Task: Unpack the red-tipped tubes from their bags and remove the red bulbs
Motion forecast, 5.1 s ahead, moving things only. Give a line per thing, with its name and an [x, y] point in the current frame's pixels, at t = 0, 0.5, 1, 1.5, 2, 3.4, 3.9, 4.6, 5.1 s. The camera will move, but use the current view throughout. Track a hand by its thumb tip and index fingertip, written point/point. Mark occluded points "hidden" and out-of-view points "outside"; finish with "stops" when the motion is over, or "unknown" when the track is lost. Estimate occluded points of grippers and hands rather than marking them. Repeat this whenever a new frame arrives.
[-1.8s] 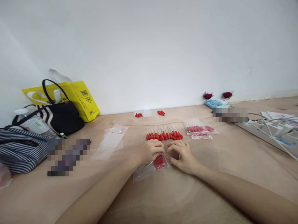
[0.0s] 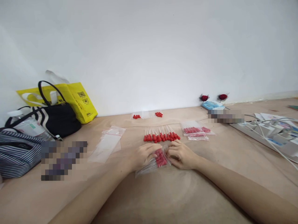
clear zip bag: [153, 164] [154, 160] [153, 160] [153, 161] [154, 161] [153, 159] [154, 166] [155, 174] [160, 169]
bunch of red-tipped tubes: hidden [156, 163] [155, 163] [156, 164] [167, 157] [184, 125] [170, 133] [173, 136] [173, 136]
bunch of red-tipped tubes: hidden hidden hidden hidden [153, 159] [154, 158] [155, 163] [157, 172] [163, 172]
left hand: [156, 155]/[161, 150] [149, 170]/[153, 155] [149, 169]/[153, 155] [149, 170]/[152, 156] [148, 170]/[152, 157] [146, 169]/[150, 157] unknown
right hand: [171, 159]/[170, 160] [166, 156]/[163, 154] [162, 166]/[161, 161] [164, 169]/[163, 161] [172, 162]/[170, 154] [185, 124]/[187, 124] [167, 137]/[163, 135] [174, 150]/[170, 149] [167, 174]/[162, 167]

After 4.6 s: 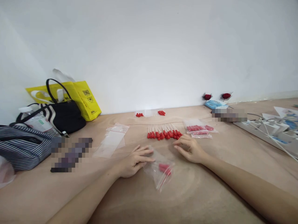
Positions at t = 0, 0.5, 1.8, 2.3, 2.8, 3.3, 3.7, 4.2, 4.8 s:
clear zip bag: [159, 169] [164, 164] [162, 158] [161, 157] [159, 156] [160, 156] [160, 156] [159, 157] [152, 170]
bunch of red-tipped tubes: [160, 167] [167, 167] [157, 158] [149, 157] [126, 169] [141, 135] [144, 133] stops
left hand: [147, 163]/[156, 162] [153, 149]/[151, 151] [156, 164]/[156, 159] [149, 161]/[149, 159] [123, 174]/[124, 172] [147, 134]/[144, 139] [148, 131]/[144, 135] [145, 132]/[142, 136] [146, 158]/[148, 157]
right hand: [177, 146]/[173, 146] [171, 169]/[165, 162] [167, 164]/[165, 150] [167, 162]/[167, 151] [167, 162]/[167, 150] [167, 162]/[166, 151] [167, 162]/[167, 151] [168, 163]/[164, 150] [168, 176]/[159, 154]

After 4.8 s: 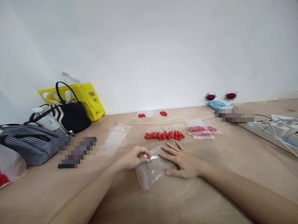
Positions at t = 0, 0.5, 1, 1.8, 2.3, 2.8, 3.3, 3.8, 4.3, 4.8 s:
clear zip bag: [152, 169] [113, 141] stops
clear zip bag: [197, 127] [196, 127] [187, 136] [161, 160] [164, 161] [163, 158] [165, 160] [166, 161] [164, 160] [165, 158]
left hand: [146, 158]/[149, 156] [105, 145]/[107, 140] [144, 156]/[148, 158] [160, 157]/[159, 148] [157, 144]/[156, 142] [156, 160]/[155, 155] [160, 161]/[156, 157] [159, 160]/[155, 159] [158, 156]/[155, 156] [157, 154]/[150, 148]
right hand: [168, 177]/[159, 155] [193, 128]/[197, 128] unknown

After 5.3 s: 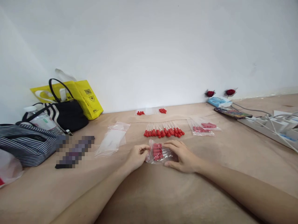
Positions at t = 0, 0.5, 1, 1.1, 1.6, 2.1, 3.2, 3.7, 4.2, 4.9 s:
clear zip bag: [161, 153] [163, 151] [165, 150] [165, 150] [167, 151] [164, 151] [164, 152] [162, 154] stops
bunch of red-tipped tubes: hidden [162, 149] [162, 149] [162, 149] [162, 151] [154, 149] [146, 150] [127, 139] [135, 137] [142, 134]
left hand: [150, 152]/[153, 152] [155, 157]/[157, 153] [158, 158]/[156, 155] [156, 158]/[156, 156] [160, 159]/[160, 156] [157, 154]/[157, 149] [147, 154]/[145, 152] [132, 141]/[124, 146] unknown
right hand: [166, 163]/[161, 147] [172, 152]/[168, 150] [171, 152]/[170, 149] [172, 152]/[171, 147] [172, 150]/[172, 146] [172, 151]/[172, 146] stops

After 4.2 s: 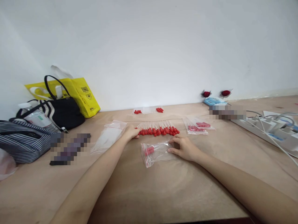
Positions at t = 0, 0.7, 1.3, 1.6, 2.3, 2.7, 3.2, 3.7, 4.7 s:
bunch of red-tipped tubes: [130, 135] [138, 132] [137, 132] [138, 132] stops
bunch of red-tipped tubes: [154, 149] [154, 149] [154, 149] [154, 149] [153, 149] [144, 152] [136, 154] [126, 139] [135, 131]

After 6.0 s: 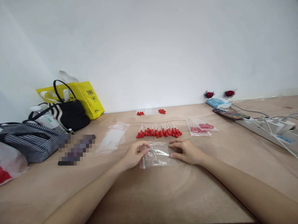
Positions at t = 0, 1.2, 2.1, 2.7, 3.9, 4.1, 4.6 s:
clear zip bag: [156, 155] [111, 140] stops
clear zip bag of red-tipped tubes: [203, 125] [203, 125] [203, 125] [201, 125] [165, 160] stops
left hand: [149, 149]/[148, 146] [152, 129]/[152, 130] [145, 135]/[142, 127] [144, 140]/[142, 132] [154, 153]/[150, 159] [155, 152]/[151, 159] [156, 152]/[153, 157]
right hand: [171, 157]/[167, 148] [171, 157]/[167, 147] [173, 151]/[170, 145] [201, 128]/[201, 130] [155, 145]/[154, 143] [157, 150]/[152, 145] [156, 146]/[153, 137]

